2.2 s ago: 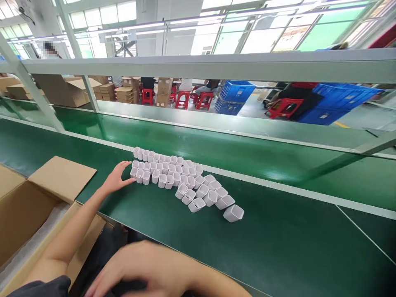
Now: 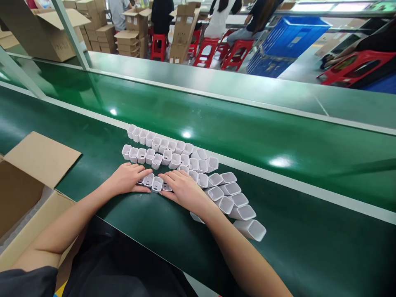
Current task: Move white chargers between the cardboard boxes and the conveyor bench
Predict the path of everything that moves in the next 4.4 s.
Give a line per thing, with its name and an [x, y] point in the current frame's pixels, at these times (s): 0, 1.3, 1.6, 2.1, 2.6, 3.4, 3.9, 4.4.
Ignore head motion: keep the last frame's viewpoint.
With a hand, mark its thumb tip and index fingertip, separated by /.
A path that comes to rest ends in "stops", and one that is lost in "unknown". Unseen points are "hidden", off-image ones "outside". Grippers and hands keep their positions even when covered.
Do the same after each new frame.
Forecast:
bunch of white chargers: [153, 183] [143, 180] [141, 178] [77, 178] [52, 197] [60, 199] [65, 195] [64, 190]
left hand: [151, 190]/[150, 171] [117, 204]/[102, 181] [89, 223]/[70, 205] outside/[15, 254] [32, 238]/[31, 232] [24, 250]/[18, 246] [29, 255]/[18, 252] [43, 250]/[35, 243]
right hand: [162, 191]/[159, 178] [155, 180]/[126, 182] [154, 181]/[122, 184] [82, 183]/[37, 176] [53, 208]/[42, 198] [60, 209]/[56, 198] [62, 206]/[61, 194] [55, 200]/[62, 186]

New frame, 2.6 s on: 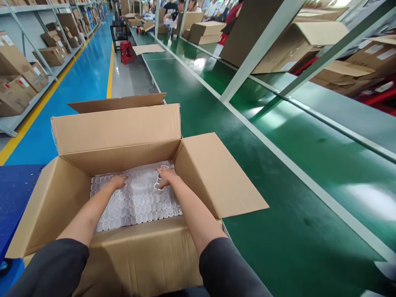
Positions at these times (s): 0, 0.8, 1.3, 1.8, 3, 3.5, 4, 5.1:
bunch of white chargers: [163, 177] [157, 178] [161, 178] [161, 171] [159, 168] stops
left hand: [127, 185]/[128, 179] [117, 185]/[116, 178] [116, 191]/[113, 180] [122, 197]/[122, 186] [121, 195]/[121, 185] unknown
right hand: [162, 190]/[156, 170] [155, 188]/[155, 173] [157, 187]/[159, 173] [152, 174]/[163, 168] [147, 174]/[146, 176] outside outside outside

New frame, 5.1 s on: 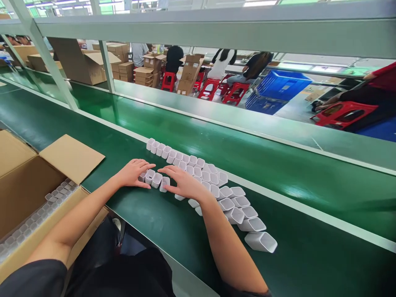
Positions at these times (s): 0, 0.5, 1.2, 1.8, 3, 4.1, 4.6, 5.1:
bunch of white chargers: [153, 179] [151, 178] [151, 180] [44, 197] [68, 197] [30, 201] [62, 195] [63, 195]
left hand: [151, 188]/[155, 166] [145, 184]/[145, 158] [88, 210]/[87, 181] [69, 238]/[73, 216] [79, 228]/[82, 216] [50, 240]/[54, 218] [52, 195]/[53, 200] unknown
right hand: [165, 184]/[157, 172] [164, 179]/[145, 170] [165, 183]/[133, 176] [45, 199]/[48, 184] [61, 202]/[72, 184] [56, 181]/[53, 176] [76, 174]/[75, 167] [75, 174]/[75, 168]

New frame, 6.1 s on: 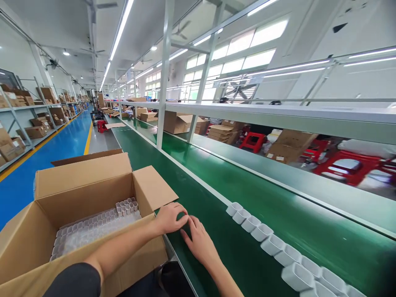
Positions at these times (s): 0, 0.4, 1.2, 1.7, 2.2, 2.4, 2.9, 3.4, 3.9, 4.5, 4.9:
bunch of white chargers: [249, 222] [249, 222] [249, 222] [243, 215] [239, 215] [238, 216] [225, 223] [198, 242] [181, 241] [186, 244] [186, 242]
left hand: [186, 216]/[187, 216] [227, 222]/[230, 221] [232, 217]/[231, 210] [267, 230]/[249, 200] [255, 224]/[246, 209] [253, 226]/[248, 209] [232, 216]/[238, 211] [200, 230]/[203, 231] [182, 225]/[191, 224] [183, 227]/[195, 228] [182, 228]/[193, 231]
right hand: [183, 230]/[181, 216] [206, 272]/[202, 254] [204, 269]/[205, 252] [205, 272]/[203, 255] [204, 271]/[203, 255] [205, 271]/[203, 254] [215, 273]/[218, 257] [200, 255]/[212, 227] [182, 252]/[194, 227] [189, 254]/[201, 231] [192, 258]/[205, 228]

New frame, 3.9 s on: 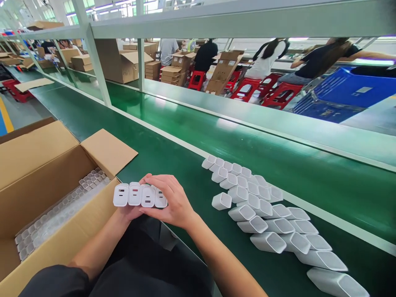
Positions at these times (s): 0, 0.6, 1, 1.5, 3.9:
bunch of white chargers: [140, 196] [143, 199] [142, 198] [140, 206] [151, 212]
left hand: [138, 182]/[148, 176] [137, 186]/[150, 180] [134, 189]/[148, 184] [125, 195]/[142, 186] [145, 210]/[145, 199]
right hand: [138, 210]/[145, 183] [143, 211]/[150, 185] [145, 214]/[153, 182] [152, 222]/[160, 189] [174, 218]/[169, 190]

